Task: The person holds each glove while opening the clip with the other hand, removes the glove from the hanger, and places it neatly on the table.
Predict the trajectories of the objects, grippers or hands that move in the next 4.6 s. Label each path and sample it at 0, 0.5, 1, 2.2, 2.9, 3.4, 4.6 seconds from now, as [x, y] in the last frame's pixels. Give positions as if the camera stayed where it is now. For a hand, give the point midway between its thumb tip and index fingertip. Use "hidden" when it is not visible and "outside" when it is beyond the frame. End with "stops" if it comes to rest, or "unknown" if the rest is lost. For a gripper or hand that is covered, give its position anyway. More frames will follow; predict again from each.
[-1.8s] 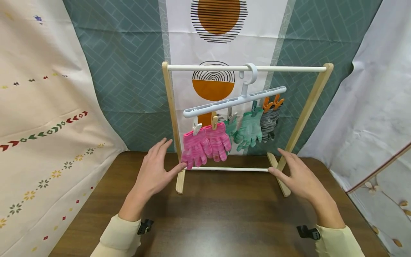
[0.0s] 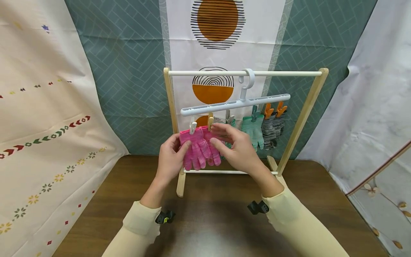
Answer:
pink knit glove: [194, 149] [194, 153] [197, 156] [186, 161] [171, 162] [162, 161] [140, 163]
white clip: [193, 128] [193, 128] [193, 130] [193, 129] [191, 125] [188, 110] [188, 110]
left hand: [188, 139] [190, 139] [191, 140] [183, 150] [167, 151] [158, 150] [136, 150]
right hand: [210, 133] [196, 124] [192, 123] [190, 123] [190, 121] [191, 122] [207, 146]

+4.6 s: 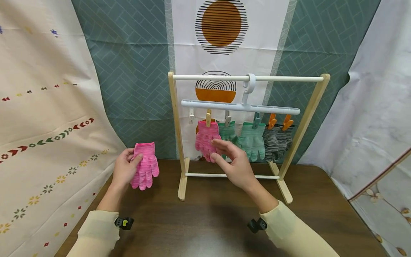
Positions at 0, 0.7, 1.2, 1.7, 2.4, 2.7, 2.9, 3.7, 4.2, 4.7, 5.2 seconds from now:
pink knit glove: [145, 165] [138, 167] [138, 173] [138, 174] [139, 176] [131, 181] stops
left hand: [138, 152] [133, 157] [131, 165] [129, 168] [128, 171] [129, 165] [132, 161] [150, 149] [166, 145] [186, 141] [197, 132]
right hand: [210, 149] [219, 159] [224, 162] [228, 165] [230, 164] [230, 162] [230, 160] [230, 151] [228, 145] [225, 141] [220, 136]

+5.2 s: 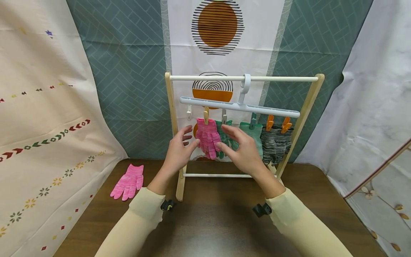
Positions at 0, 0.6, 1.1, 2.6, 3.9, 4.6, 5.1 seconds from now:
pink knit glove: [207, 138] [207, 139] [206, 141] [205, 151] [203, 156] [185, 163] [173, 164]
beige clip: [206, 116] [206, 116] [206, 116] [207, 125] stops
left hand: [194, 133] [198, 126] [200, 130] [202, 139] [199, 146] [181, 153] [168, 154]
right hand: [218, 136] [212, 131] [210, 127] [204, 118] stops

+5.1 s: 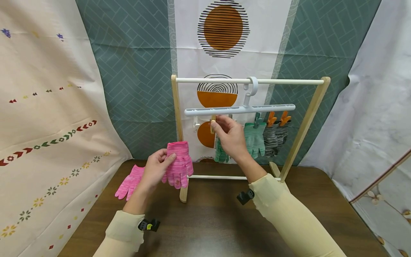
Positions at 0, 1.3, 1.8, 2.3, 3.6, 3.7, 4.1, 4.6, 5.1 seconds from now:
pink knit glove: [179, 164] hidden [197, 161] [191, 163] [179, 170] [179, 170] [179, 173] [178, 175] [170, 180]
beige clip: [213, 126] [215, 112] stops
left hand: [173, 155] [162, 155] [161, 154] [160, 157] [164, 164] [164, 165] [164, 167] [162, 168] [159, 167]
right hand: [210, 120] [215, 125] [222, 134] [228, 144] [236, 158] [236, 158] [236, 158] [237, 157] [236, 150]

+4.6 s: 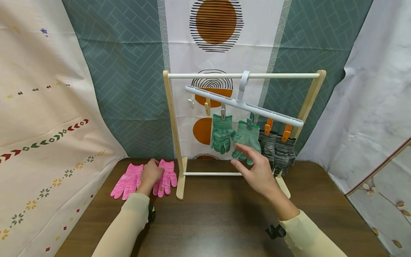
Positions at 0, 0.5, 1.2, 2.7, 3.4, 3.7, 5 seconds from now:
green knit glove: [222, 133] [222, 133] [222, 133] [222, 133] [222, 133] [222, 133] [219, 152]
left hand: [158, 166] [155, 166] [157, 154] [185, 155] [192, 151] [196, 147] [216, 138]
right hand: [233, 154] [231, 147] [228, 134] [221, 110] [220, 113] stops

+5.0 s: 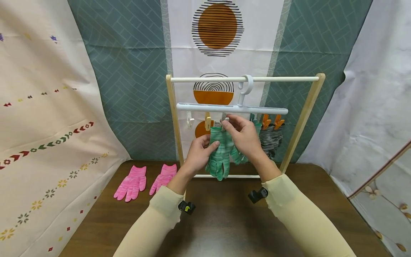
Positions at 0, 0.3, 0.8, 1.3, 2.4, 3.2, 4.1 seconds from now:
green knit glove: [220, 153] [219, 153] [218, 154] [218, 156] [214, 159] [205, 166] [191, 171]
left hand: [217, 139] [217, 140] [216, 141] [214, 143] [210, 149] [200, 156] [186, 162]

